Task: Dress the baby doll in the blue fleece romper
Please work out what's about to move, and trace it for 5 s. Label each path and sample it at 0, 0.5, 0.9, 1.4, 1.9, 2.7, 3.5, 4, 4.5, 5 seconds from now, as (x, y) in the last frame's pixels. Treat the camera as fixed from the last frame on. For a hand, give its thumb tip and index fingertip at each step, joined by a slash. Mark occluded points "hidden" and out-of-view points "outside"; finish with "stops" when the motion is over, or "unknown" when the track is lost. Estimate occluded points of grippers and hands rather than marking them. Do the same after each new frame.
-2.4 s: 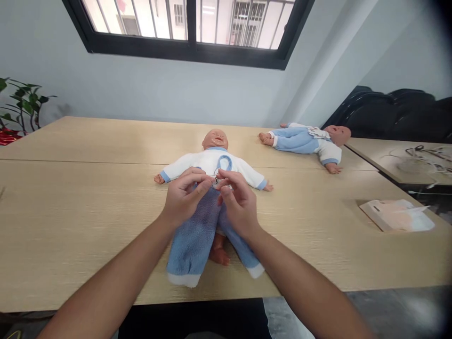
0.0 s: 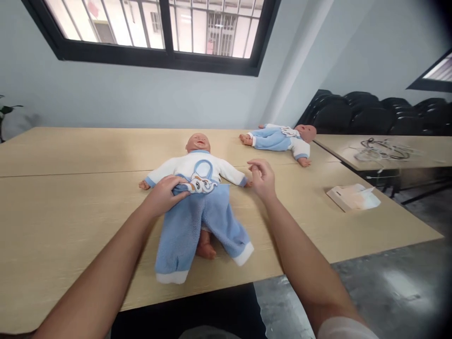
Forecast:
blue fleece romper: (201, 215) (202, 220) (200, 222) (201, 220) (203, 223) (211, 214) (208, 211) (212, 212) (214, 214) (218, 242)
left hand: (188, 191)/(188, 186) (188, 194)/(185, 189) (186, 190)/(192, 188) (188, 195)/(188, 198) (193, 206)/(195, 198) (184, 212)/(196, 197) (190, 203)/(189, 200) (183, 186)/(188, 186) (182, 204)/(186, 199) (194, 267)/(198, 256)
right hand: (251, 166)/(244, 165) (200, 184)/(201, 191) (196, 189)/(180, 182) (186, 182)/(180, 181) (197, 184)/(189, 181) (194, 205)/(192, 203) (200, 194)/(193, 194) (192, 208)/(188, 202) (189, 186)/(185, 198) (187, 215)/(173, 220)

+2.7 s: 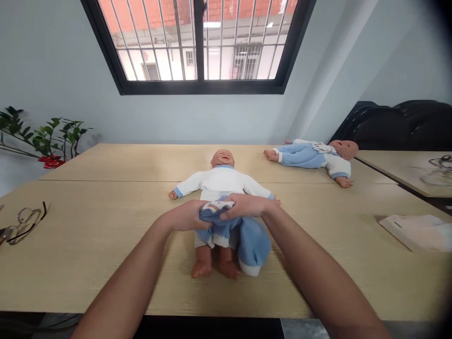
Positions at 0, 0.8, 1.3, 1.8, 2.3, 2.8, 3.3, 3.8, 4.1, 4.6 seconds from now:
blue fleece romper: (237, 231) (234, 228) (237, 229) (239, 232) (243, 263) (237, 271) (229, 267) (222, 275) stops
baby doll in white top: (222, 187) (222, 187) (222, 187) (222, 187) (225, 188) (226, 190) (227, 191) stops
left hand: (210, 225)/(221, 212) (216, 217)/(214, 214) (210, 199)/(214, 200) (208, 217)/(212, 213) (218, 286)/(222, 274) (202, 288)/(208, 288) (180, 263)/(178, 251) (170, 249)/(169, 246) (162, 252)/(158, 255) (184, 254)/(177, 241)
right hand: (220, 219)/(218, 217) (225, 210)/(219, 209) (218, 222)/(214, 216) (217, 200)/(212, 212) (212, 228)/(198, 232) (203, 225)/(198, 208) (205, 221)/(199, 216) (204, 230)/(205, 226) (205, 234)/(209, 228) (206, 235)/(208, 231)

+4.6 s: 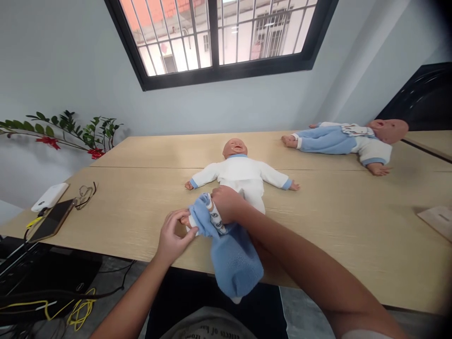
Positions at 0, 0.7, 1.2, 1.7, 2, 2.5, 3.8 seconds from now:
blue fleece romper: (227, 244) (213, 235) (235, 186) (237, 191) (237, 195) (239, 206) (237, 196)
left hand: (194, 225)/(189, 215) (185, 210)/(178, 205) (186, 217)/(177, 213) (198, 232)/(194, 222) (225, 186)/(216, 165) (246, 183)/(234, 187) (249, 178)/(246, 177)
right hand: (214, 213)/(216, 211) (208, 216)/(216, 217) (251, 153)/(250, 159) (259, 178)/(254, 180) (248, 187)/(249, 186) (251, 201)/(248, 188) (257, 182)/(254, 178)

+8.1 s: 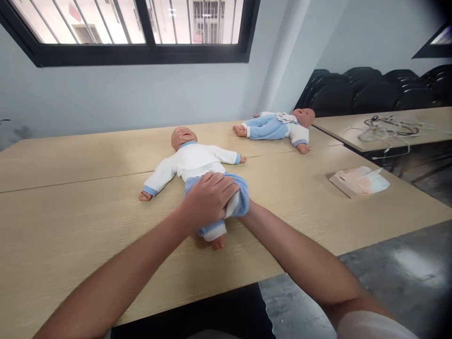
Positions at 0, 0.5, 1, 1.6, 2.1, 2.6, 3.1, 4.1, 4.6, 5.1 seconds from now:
blue fleece romper: hidden (223, 202) (214, 199) (213, 196) (211, 201) (214, 199) (211, 202) (219, 194) (224, 183) (226, 184)

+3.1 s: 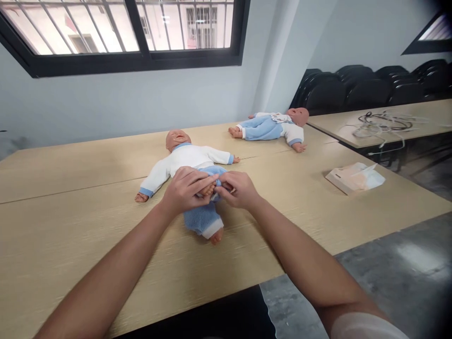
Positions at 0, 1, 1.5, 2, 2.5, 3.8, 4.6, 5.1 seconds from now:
blue fleece romper: (206, 205) (214, 197) (218, 186) (221, 187) (222, 187) (210, 202) (215, 193) (217, 194)
left hand: (208, 189)/(218, 178) (210, 190)/(212, 184) (211, 189)/(215, 184) (214, 192)/(216, 187) (214, 194)/(211, 193) (202, 179)/(195, 178) (209, 185)/(204, 175) (218, 181)/(211, 174)
right hand: (214, 189)/(221, 192) (228, 174)/(224, 173) (239, 162)/(240, 157) (241, 164)/(241, 160) (239, 166)/(239, 162) (211, 183)/(208, 189) (224, 165)/(219, 161) (235, 173)/(223, 162)

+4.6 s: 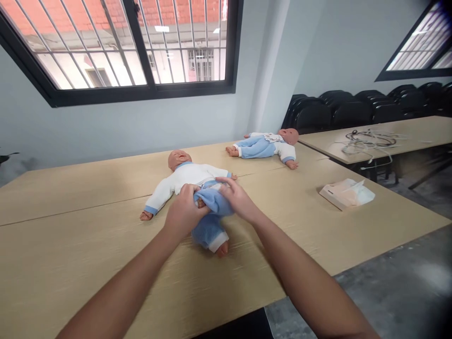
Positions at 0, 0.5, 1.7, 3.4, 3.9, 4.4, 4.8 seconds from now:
baby doll in white top: (194, 180) (194, 180) (189, 182) (188, 185) (188, 185) (187, 187) (195, 186)
left hand: (206, 203)/(201, 193) (214, 199)/(208, 193) (208, 202)/(204, 192) (241, 223)/(240, 211) (238, 223)/(236, 213) (218, 209)/(217, 209) (216, 222)/(222, 211)
right hand: (220, 184)/(215, 180) (229, 192)/(218, 182) (254, 235)/(249, 225) (244, 226)/(242, 225) (247, 228)/(242, 221) (253, 237)/(254, 238) (241, 252)/(242, 250)

